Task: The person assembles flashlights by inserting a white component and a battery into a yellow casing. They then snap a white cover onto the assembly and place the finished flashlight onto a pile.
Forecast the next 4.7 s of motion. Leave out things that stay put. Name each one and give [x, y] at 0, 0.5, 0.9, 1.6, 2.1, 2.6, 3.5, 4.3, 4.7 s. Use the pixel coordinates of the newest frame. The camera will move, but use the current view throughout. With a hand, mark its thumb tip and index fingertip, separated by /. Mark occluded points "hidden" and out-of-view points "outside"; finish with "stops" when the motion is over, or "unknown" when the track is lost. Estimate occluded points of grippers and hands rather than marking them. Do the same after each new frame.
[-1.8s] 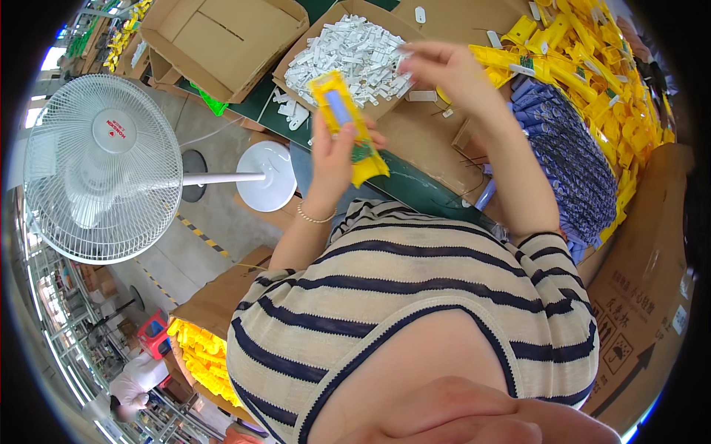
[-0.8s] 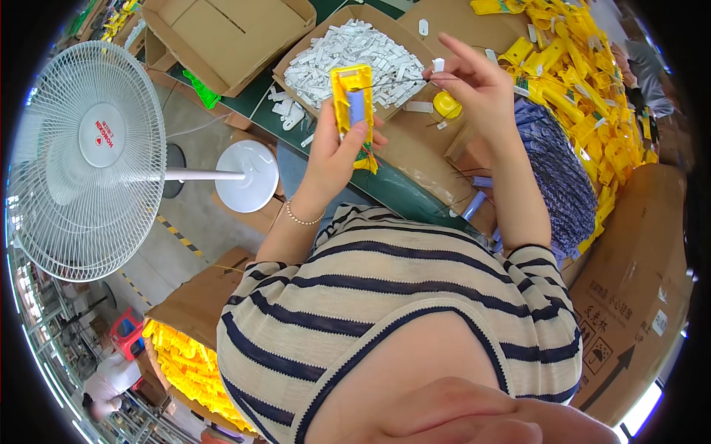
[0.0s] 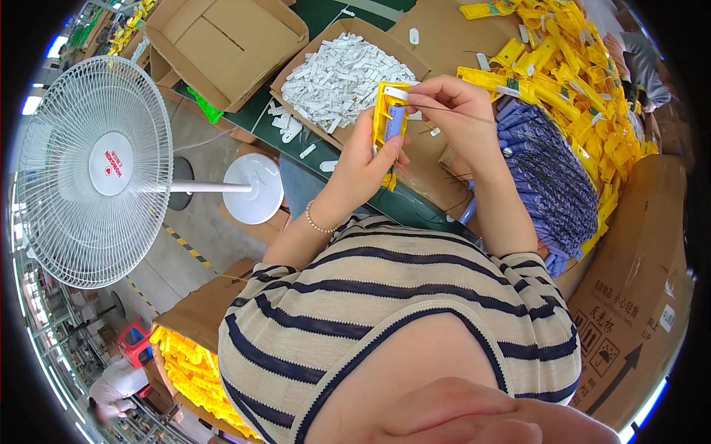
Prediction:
yellow flashlight casing: [389, 131] [396, 154] outside outside outside outside hidden hidden hidden
yellow flashlight casing: [489, 80] [489, 80] [489, 80] [489, 80] [490, 89] [463, 119] [353, 83] [338, 80] [390, 91]
small white plastic cover: [397, 93] [405, 109] hidden hidden hidden hidden hidden hidden hidden
white oblong wired component: hidden hidden hidden hidden hidden hidden [419, 175] [462, 160] [483, 162]
left hand: [398, 140]/[393, 114] [398, 156]/[405, 132] [317, 157]/[295, 136] [337, 169]/[328, 153] [333, 162]/[324, 146] [461, 176]/[458, 104] [368, 86]/[373, 46] [340, 79]/[342, 60] [391, 110]/[396, 78]
right hand: [416, 101]/[411, 94] [414, 110]/[409, 101] [461, 9]/[460, 10] [453, 34]/[450, 29] [511, 110]/[495, 68] [449, 147]/[457, 101] [400, 192]/[389, 170] [441, 161]/[454, 132] [465, 167]/[472, 139]

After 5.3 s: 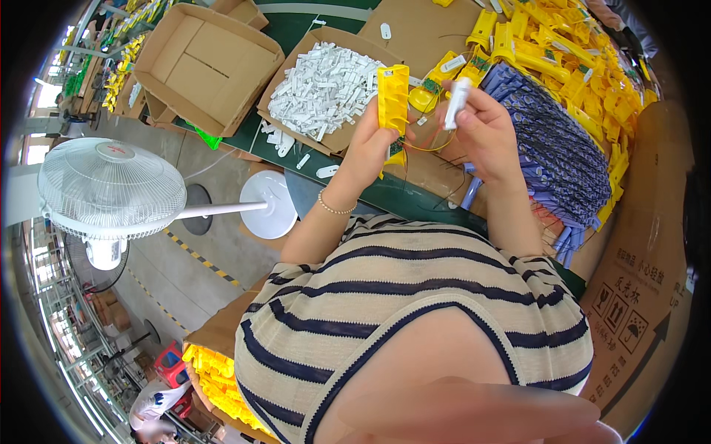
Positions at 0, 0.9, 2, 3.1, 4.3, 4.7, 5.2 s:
yellow flashlight casing: [393, 111] [425, 113] [410, 102] [387, 125] [409, 113] [396, 114] [334, 154]
blue cylindrical battery: hidden hidden hidden hidden [421, 122] [402, 121] [330, 149]
white oblong wired component: [457, 103] [415, 78] hidden hidden hidden hidden hidden
left hand: [393, 133]/[403, 100] [429, 148]/[418, 97] [418, 141]/[401, 92] [396, 141]/[393, 113] [419, 147]/[406, 107] [403, 149]/[392, 105] [343, 163]/[337, 141]
right hand: [456, 111]/[447, 87] [429, 116]/[437, 81] [422, 114]/[425, 96] [452, 133]/[457, 123] [422, 122]/[426, 97] [399, 122]/[409, 95] [356, 80]/[355, 72]

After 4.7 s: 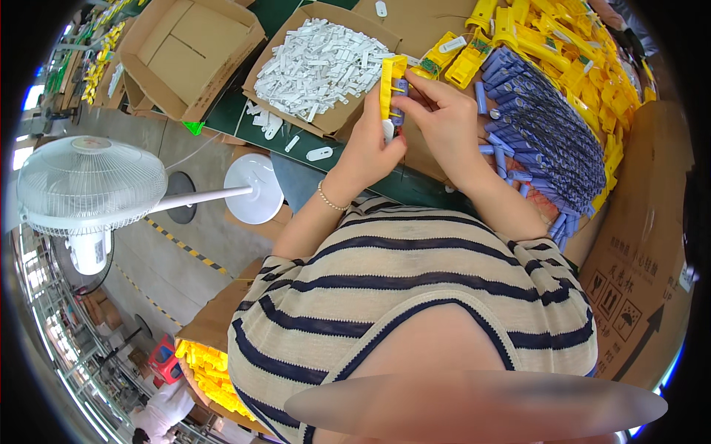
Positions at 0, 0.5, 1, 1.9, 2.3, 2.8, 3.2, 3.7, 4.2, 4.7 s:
yellow flashlight casing: [391, 94] [321, 139] [293, 145] [353, 117] [356, 119] [362, 124] [362, 130] [358, 122] [362, 119] [361, 109]
blue cylindrical battery: [399, 102] [320, 132] [290, 137] [356, 108] [358, 109] [365, 111] [365, 113] [359, 109] [366, 109] [368, 109]
small white plastic cover: hidden hidden hidden [382, 57] [347, 77] [352, 79] [356, 78] [376, 62] [356, 80] [357, 77]
left hand: [399, 131]/[387, 85] [335, 147]/[328, 124] [305, 148]/[296, 129] [368, 127]/[358, 106] [371, 128]/[359, 106] [376, 134]/[368, 109] [376, 135]/[374, 115] [371, 129]/[367, 111] [376, 130]/[366, 109] [378, 129]/[362, 113]
right hand: [396, 103]/[406, 75] [348, 60]/[346, 51] [322, 62]/[318, 56] [397, 60]/[396, 52] [360, 75]/[362, 75] [361, 82]/[366, 76] [368, 89]/[366, 80] [385, 70]/[382, 61] [364, 82]/[365, 77] [362, 77]/[366, 75]

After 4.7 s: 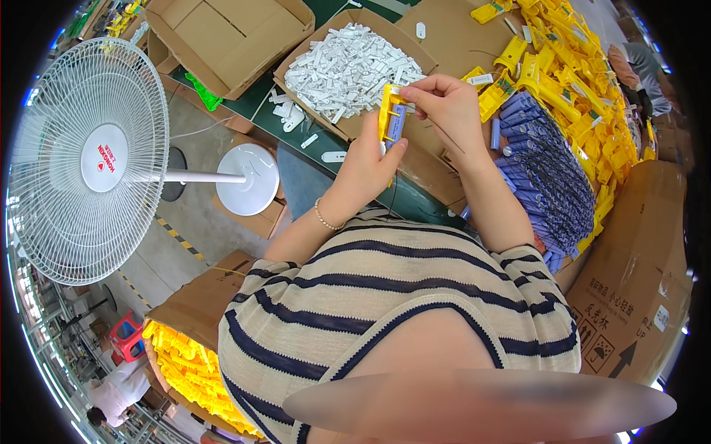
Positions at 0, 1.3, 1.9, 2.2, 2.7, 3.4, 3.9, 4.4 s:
yellow flashlight casing: [390, 122] outside hidden hidden hidden hidden hidden hidden
yellow flashlight casing: [473, 80] [473, 80] [473, 80] [455, 111] [475, 92] [547, 149] [464, 79] [507, 130]
yellow flashlight casing: [495, 97] [495, 97] [495, 97] [494, 102] [491, 110] [513, 107] stops
blue cylindrical battery: [397, 123] outside hidden hidden hidden hidden hidden hidden
white oblong wired component: hidden hidden hidden hidden hidden hidden [485, 177] [482, 133]
left hand: [403, 144]/[389, 126] [360, 175]/[361, 170] [359, 164]/[366, 158] [359, 160]/[366, 154] [459, 104]/[451, 90] [467, 115]/[484, 97] [408, 87]/[421, 56] [437, 122]/[453, 105]
right hand: [402, 92]/[404, 91] outside [481, 112]/[461, 86] [469, 106]/[455, 96] [487, 109]/[479, 98] [463, 190]/[480, 135] [469, 173]/[466, 142] [489, 155]/[475, 175]

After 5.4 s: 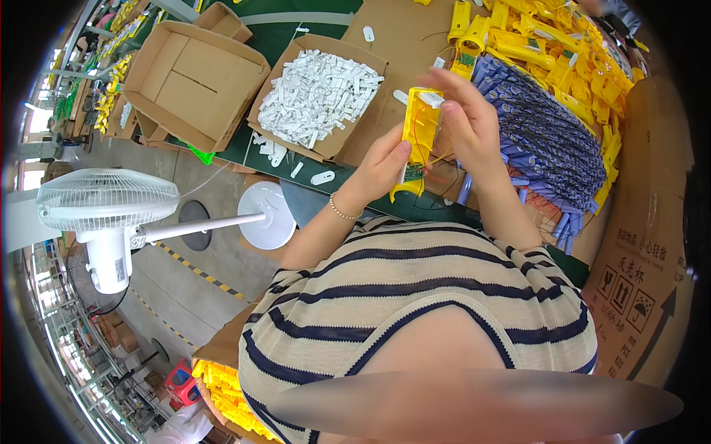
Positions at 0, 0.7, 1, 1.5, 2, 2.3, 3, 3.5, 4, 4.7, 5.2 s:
yellow flashlight casing: [418, 142] [420, 166] [398, 135] [407, 124] [404, 118] [407, 107] [395, 112] [397, 119] [393, 134] [410, 126] [390, 123]
blue cylindrical battery: hidden hidden hidden hidden hidden hidden [484, 158] [484, 158] [464, 153] [423, 135] [396, 132]
white oblong wired component: [432, 100] [408, 109] [358, 103] hidden hidden hidden hidden hidden hidden hidden hidden
left hand: [408, 143]/[427, 131] [398, 113]/[409, 100] [368, 96]/[373, 86] [367, 102]/[369, 87] [387, 109]/[397, 96] [398, 118]/[399, 85] [388, 123]/[394, 96] [414, 138]/[399, 104] [403, 148]/[395, 114] [418, 158]/[408, 113] [399, 156]/[383, 111]
right hand: [441, 96]/[430, 83] [423, 108]/[423, 88] [406, 177]/[390, 138] [427, 154]/[409, 127] [415, 148]/[408, 120] [420, 129]/[418, 106] [416, 147]/[421, 148] [416, 154]/[423, 152] [471, 165]/[467, 151] [427, 143]/[428, 126] [404, 136]/[406, 109]

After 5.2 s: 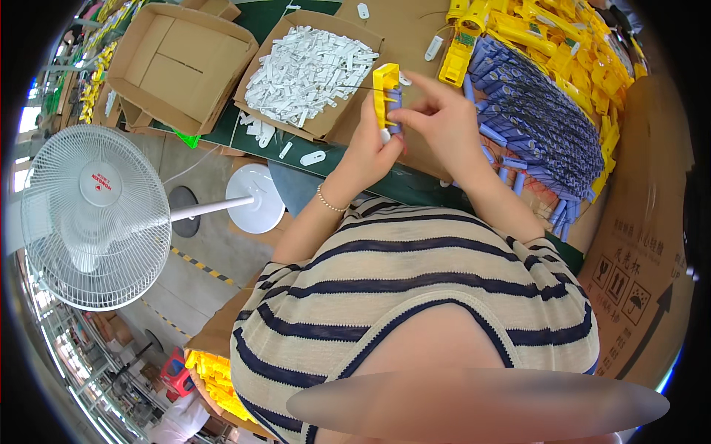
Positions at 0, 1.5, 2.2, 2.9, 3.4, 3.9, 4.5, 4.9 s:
yellow flashlight casing: [387, 100] [293, 131] [325, 136] outside outside outside stops
blue cylindrical battery: [394, 109] [302, 127] [331, 120] outside outside outside stops
left hand: [394, 135]/[379, 88] [333, 136]/[318, 115] [362, 134]/[357, 107] [259, 149]/[240, 127] [326, 165]/[310, 155] [320, 162]/[311, 150] [313, 164]/[303, 154] [309, 164]/[296, 151]
right hand: [401, 114]/[403, 86] [332, 79]/[328, 76] [346, 87]/[348, 79] outside outside [456, 7]/outside outside outside

